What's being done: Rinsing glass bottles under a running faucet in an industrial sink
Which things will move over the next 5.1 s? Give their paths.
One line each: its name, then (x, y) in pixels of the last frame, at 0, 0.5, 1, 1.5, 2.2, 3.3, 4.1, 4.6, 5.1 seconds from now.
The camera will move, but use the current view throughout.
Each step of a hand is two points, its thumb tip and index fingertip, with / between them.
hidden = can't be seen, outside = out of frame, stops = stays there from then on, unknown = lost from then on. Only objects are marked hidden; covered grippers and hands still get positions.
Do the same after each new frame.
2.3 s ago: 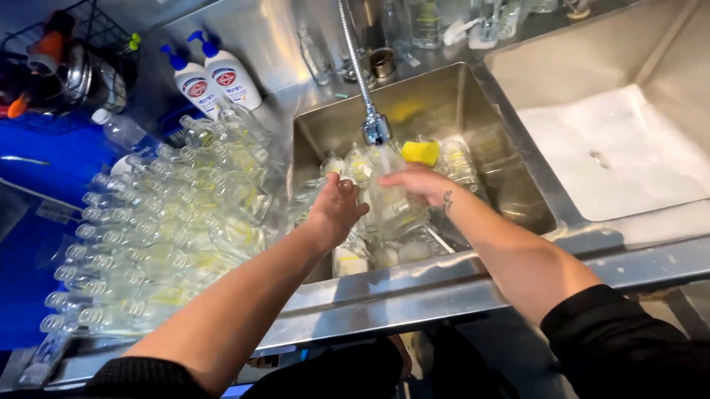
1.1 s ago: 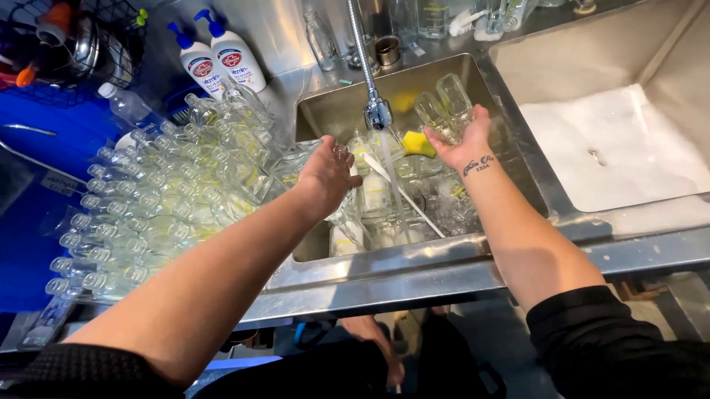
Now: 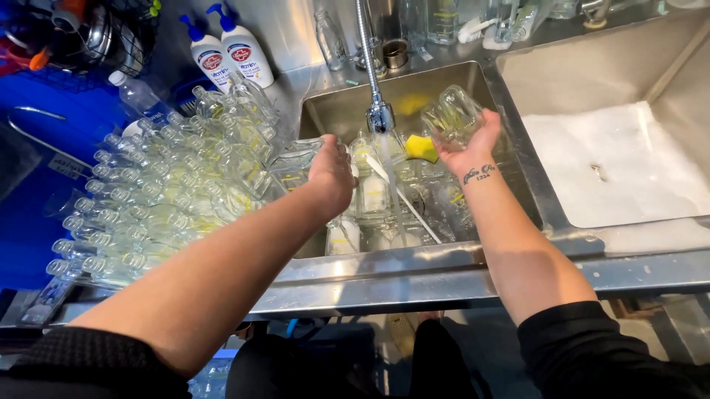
clear glass bottle: (297, 164) (311, 186) (351, 223) (246, 247) (240, 248) (199, 300) (214, 239) stops
clear glass bottle: (453, 117) (448, 128) (427, 126) (276, 173) (253, 184) (245, 181) (257, 188) stops
left hand: (329, 189)/(349, 179) (317, 215)/(337, 201) (317, 236)/(341, 184) (264, 239)/(206, 242) (260, 254)/(206, 231) (216, 279)/(200, 317) (12, 104)/(34, 114) unknown
right hand: (483, 103)/(469, 120) (474, 105)/(468, 123) (433, 121)/(449, 96) (276, 188)/(255, 133) (265, 193)/(241, 156) (264, 191)/(230, 146) (287, 193)/(277, 137) (417, 240)/(415, 241) (396, 223)/(407, 218)

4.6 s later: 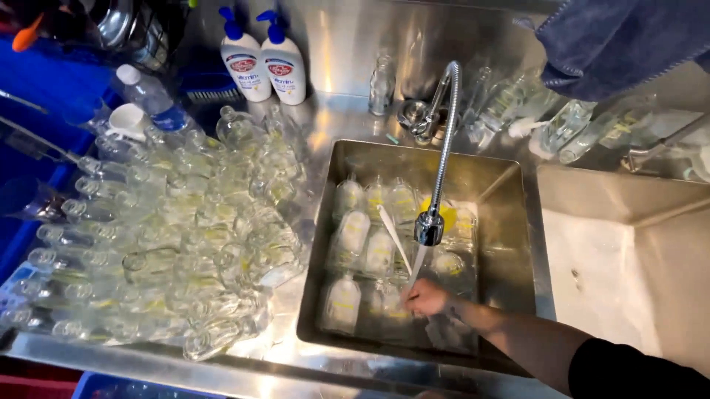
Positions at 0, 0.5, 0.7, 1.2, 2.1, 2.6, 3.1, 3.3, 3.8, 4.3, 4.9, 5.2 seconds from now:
clear glass bottle: hidden hidden hidden hidden hidden hidden (404, 271) (399, 286) (395, 275) (408, 263) (401, 278) (413, 278)
right hand: (403, 305)/(400, 304) (385, 278)/(394, 270) (397, 282)/(403, 280) (388, 268)/(406, 264) (387, 261)/(397, 263) (390, 270)/(398, 271) (397, 278)/(396, 279) (401, 287)/(402, 285) (400, 256)/(390, 261) (413, 251)/(406, 245) (398, 255)/(390, 249) (408, 277)/(402, 265)

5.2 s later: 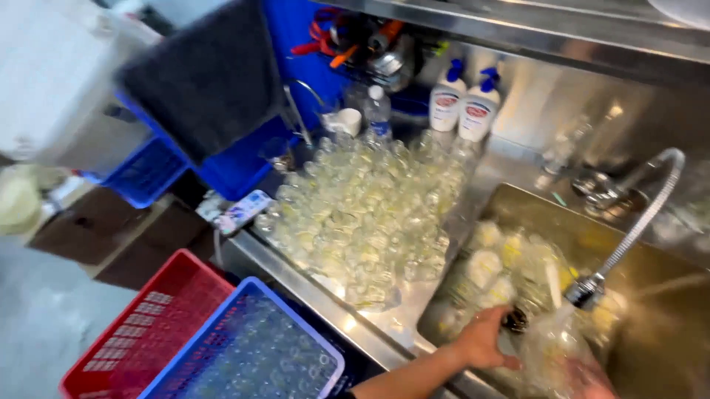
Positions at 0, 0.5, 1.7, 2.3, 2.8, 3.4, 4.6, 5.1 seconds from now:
clear glass bottle: (552, 349) (570, 357) (556, 358) (554, 356) (549, 356) (549, 354) (553, 350) (554, 350)
long white bottle brush: (555, 288) (555, 288) (577, 361) (576, 357) (577, 362) (579, 357) (580, 353) (588, 352)
left hand: (516, 364)/(509, 310) (577, 395)/(566, 333) (561, 390)/(552, 333) (562, 388)/(551, 330) (557, 389)/(548, 331) (557, 387)/(548, 330) (559, 385)/(549, 325) (561, 382)/(551, 326)
right hand: (548, 344)/(544, 330) (552, 383)/(578, 342) outside outside outside outside outside outside

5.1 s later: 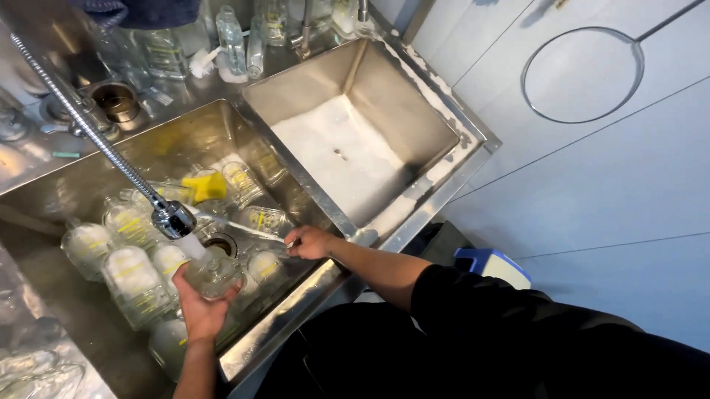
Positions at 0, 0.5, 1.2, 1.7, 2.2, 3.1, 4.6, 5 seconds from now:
long white bottle brush: (238, 226) (237, 226) (236, 230) (229, 230) (218, 230) stops
right hand: (286, 253)/(285, 245) (287, 251)/(285, 242) (290, 256)/(287, 246) (274, 267)/(262, 244) (224, 291)/(215, 248) (277, 265)/(276, 254) stops

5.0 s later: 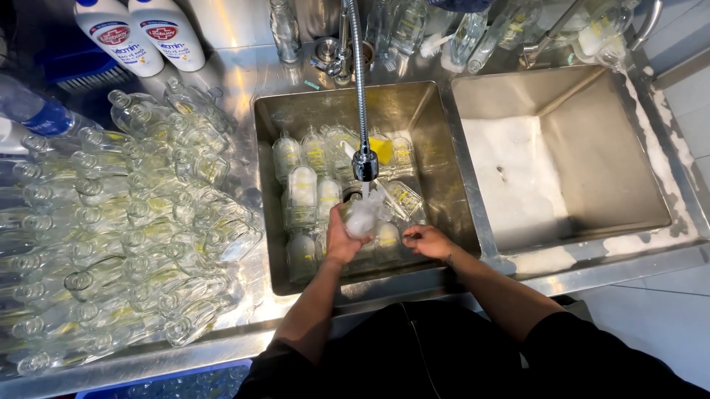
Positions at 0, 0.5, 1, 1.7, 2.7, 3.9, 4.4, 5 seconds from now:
left hand: (374, 236)/(346, 205) (374, 238)/(348, 208) (375, 240)/(349, 210) (377, 241)/(351, 210) (380, 251)/(357, 214) (369, 249)/(346, 216) (368, 245)/(342, 213) (375, 244)/(348, 213)

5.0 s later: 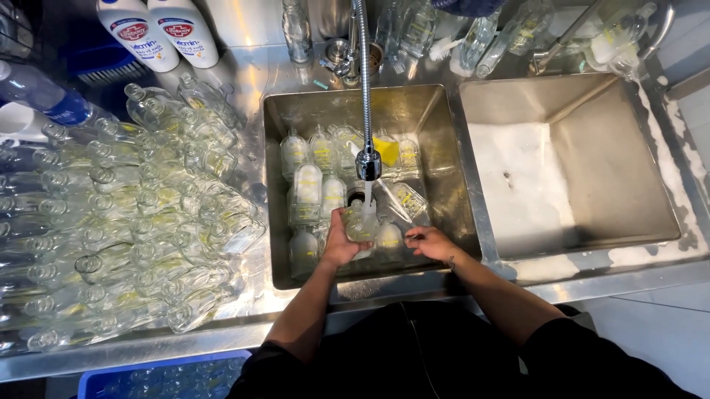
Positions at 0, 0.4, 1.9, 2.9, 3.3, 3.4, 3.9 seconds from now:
clear glass bottle: (361, 223) (359, 219) (365, 206) (366, 212) (361, 209) (362, 209) (373, 195)
clear glass bottle with foam: (307, 191) (307, 191) (307, 191) (314, 185) (315, 190) (316, 190) (321, 193)
left hand: (376, 243)/(351, 212) (375, 240)/(349, 210) (354, 176)/(346, 186) (324, 179)/(287, 179) (325, 181)/(302, 174) (328, 180)/(305, 174) (310, 178)/(292, 184)
right hand: (405, 241)/(406, 235) (405, 243)/(406, 235) (367, 195)/(360, 198) (363, 200)/(352, 204) (358, 197)/(360, 198) (357, 195)/(362, 198) (378, 184)/(386, 173)

